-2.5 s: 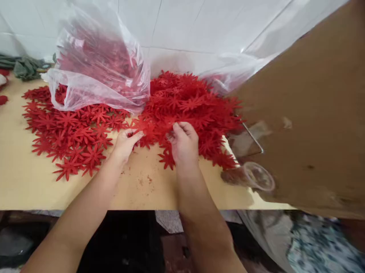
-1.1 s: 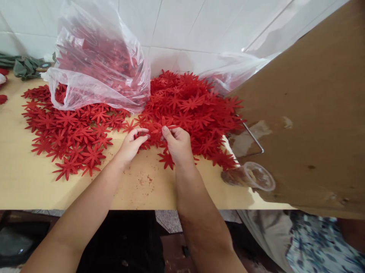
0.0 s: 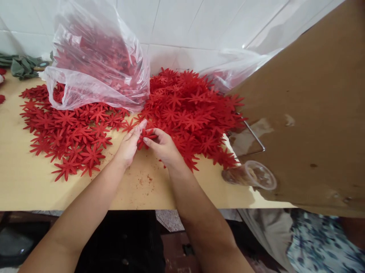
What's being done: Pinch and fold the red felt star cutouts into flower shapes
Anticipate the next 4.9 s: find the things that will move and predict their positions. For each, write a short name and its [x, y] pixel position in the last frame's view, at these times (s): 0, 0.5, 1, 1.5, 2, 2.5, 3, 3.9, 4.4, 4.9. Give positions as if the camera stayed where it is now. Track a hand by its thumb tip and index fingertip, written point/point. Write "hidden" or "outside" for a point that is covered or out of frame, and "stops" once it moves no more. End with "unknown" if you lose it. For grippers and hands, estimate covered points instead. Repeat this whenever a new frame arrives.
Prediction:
stack of red felt star cutouts: [143, 136] [150, 132] [150, 129] [146, 129] [152, 131] [150, 132] [140, 128] [149, 131] [145, 129] [136, 123]
left hand: [140, 126]/[149, 120] [147, 128]/[150, 125] [147, 131]/[147, 132] [144, 131]/[143, 133] [147, 133]/[145, 136] [150, 131]/[148, 132] [132, 123]/[132, 129] [148, 130]/[146, 128] [144, 128]/[144, 130] [133, 123]/[131, 128]
right hand: [143, 139]/[146, 135] [151, 129]/[153, 137] [154, 130]/[160, 138] [168, 124]/[176, 116] [155, 128]/[157, 130] [150, 132]/[148, 133] [144, 146]/[148, 144] [149, 132]/[152, 137] [149, 136]/[152, 137] [176, 121]/[178, 119]

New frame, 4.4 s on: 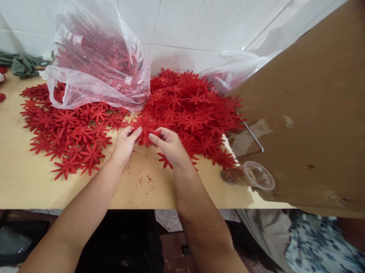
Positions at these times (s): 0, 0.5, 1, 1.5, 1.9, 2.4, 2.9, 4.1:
stack of red felt star cutouts: [145, 128] [136, 122] [148, 129] [144, 126] [142, 126] [150, 131] [145, 130] [142, 128]
left hand: [144, 127]/[144, 129] [133, 123]/[131, 128] [146, 130]/[144, 130] [141, 128]/[137, 130] [139, 128]/[135, 130] [150, 133]/[147, 130] [144, 130]/[144, 130] [140, 128]/[139, 129]
right hand: [148, 135]/[152, 137] [176, 121]/[177, 119] [147, 132]/[149, 136] [150, 133]/[153, 139] [169, 123]/[178, 117] [151, 132]/[154, 135] [146, 140]/[150, 135] [159, 127]/[158, 135]

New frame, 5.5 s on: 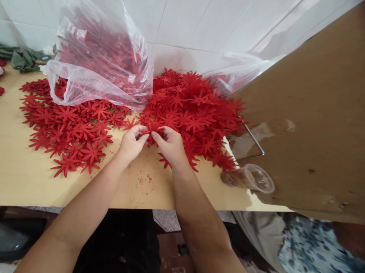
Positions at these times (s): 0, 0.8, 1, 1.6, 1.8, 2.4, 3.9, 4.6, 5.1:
stack of red felt star cutouts: [151, 130] [150, 132] [148, 129] [147, 128] [147, 131] [152, 128] [149, 129] [154, 129] [142, 125]
left hand: [148, 136]/[150, 131] [152, 134]/[151, 134] [146, 130]/[144, 133] [144, 129]/[141, 131] [145, 129]/[143, 128] [147, 132]/[150, 126] [145, 129]/[144, 131] [153, 134]/[151, 133] [137, 124]/[134, 131]
right hand: [152, 132]/[152, 132] [153, 129]/[159, 143] [149, 134]/[150, 139] [150, 132]/[150, 127] [144, 134]/[146, 132] [172, 122]/[170, 128] [164, 123]/[160, 124] [155, 129]/[158, 140] [167, 123]/[166, 131]

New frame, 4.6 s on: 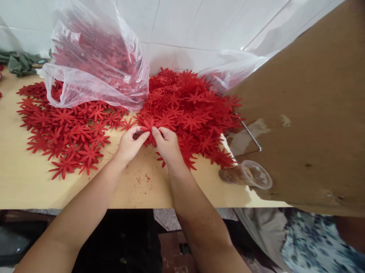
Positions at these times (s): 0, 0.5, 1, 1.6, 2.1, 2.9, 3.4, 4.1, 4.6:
stack of red felt star cutouts: [150, 129] [138, 125] [145, 131] [148, 131] [144, 127] [152, 133] [147, 131] [147, 131] [151, 131]
left hand: [149, 134]/[147, 133] [133, 125]/[130, 131] [145, 131]/[142, 136] [149, 131]/[147, 133] [140, 128]/[139, 130] [152, 135]/[148, 137] [144, 130]/[142, 133] [142, 131]/[141, 132] [148, 131]/[146, 134]
right hand: [151, 128]/[154, 140] [163, 123]/[162, 131] [144, 132]/[145, 134] [148, 129]/[146, 139] [166, 122]/[174, 114] [153, 128]/[158, 141] [148, 131]/[150, 141] [191, 118]/[194, 112] [151, 129]/[155, 138]

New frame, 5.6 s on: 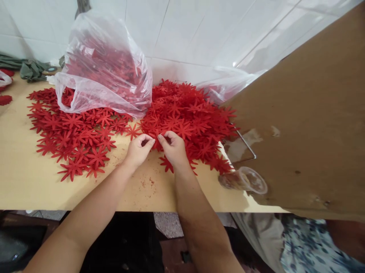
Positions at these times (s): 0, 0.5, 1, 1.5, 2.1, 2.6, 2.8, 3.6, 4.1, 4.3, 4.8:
stack of red felt star cutouts: [157, 139] [167, 128] hidden hidden hidden hidden hidden hidden hidden hidden hidden
red felt star cutout: hidden hidden hidden [121, 126] [227, 140] [256, 172] [255, 174] [255, 175] [249, 173] stops
left hand: [155, 140]/[154, 144] [151, 137]/[152, 141] [115, 123]/[118, 125] [113, 123]/[117, 125] [127, 122]/[128, 123] [132, 123]/[133, 124] [134, 125]/[135, 125] [137, 126]/[139, 128] [138, 127]/[140, 128] stops
right hand: [159, 136]/[161, 140] [170, 129]/[174, 139] [127, 131]/[124, 127] [122, 119]/[121, 122] [243, 131]/[239, 136] [266, 170]/[263, 172] [259, 171]/[256, 173] [258, 175]/[259, 176] [244, 176]/[243, 177] [241, 177]/[242, 178] [249, 175]/[246, 175]

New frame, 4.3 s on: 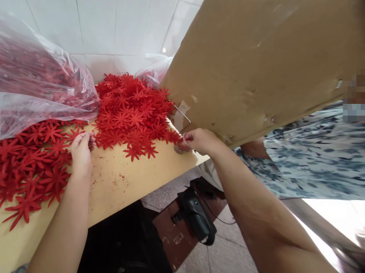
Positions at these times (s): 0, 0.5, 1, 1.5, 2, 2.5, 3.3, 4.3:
red felt star cutout: [187, 140] [188, 139] [199, 127] [97, 155] hidden hidden hidden hidden
left hand: [89, 135]/[92, 135] [92, 135]/[95, 136] [96, 134]/[100, 135] [83, 137]/[97, 133] [78, 138]/[96, 126] [86, 137]/[95, 126] [83, 140]/[95, 128] [73, 142]/[88, 128]
right hand: [185, 145]/[185, 146] [188, 141]/[187, 142] [198, 126]/[201, 127] [87, 160]/[87, 155] [83, 156]/[90, 134] [86, 134]/[82, 132] [90, 136]/[89, 128] [78, 151]/[82, 131]

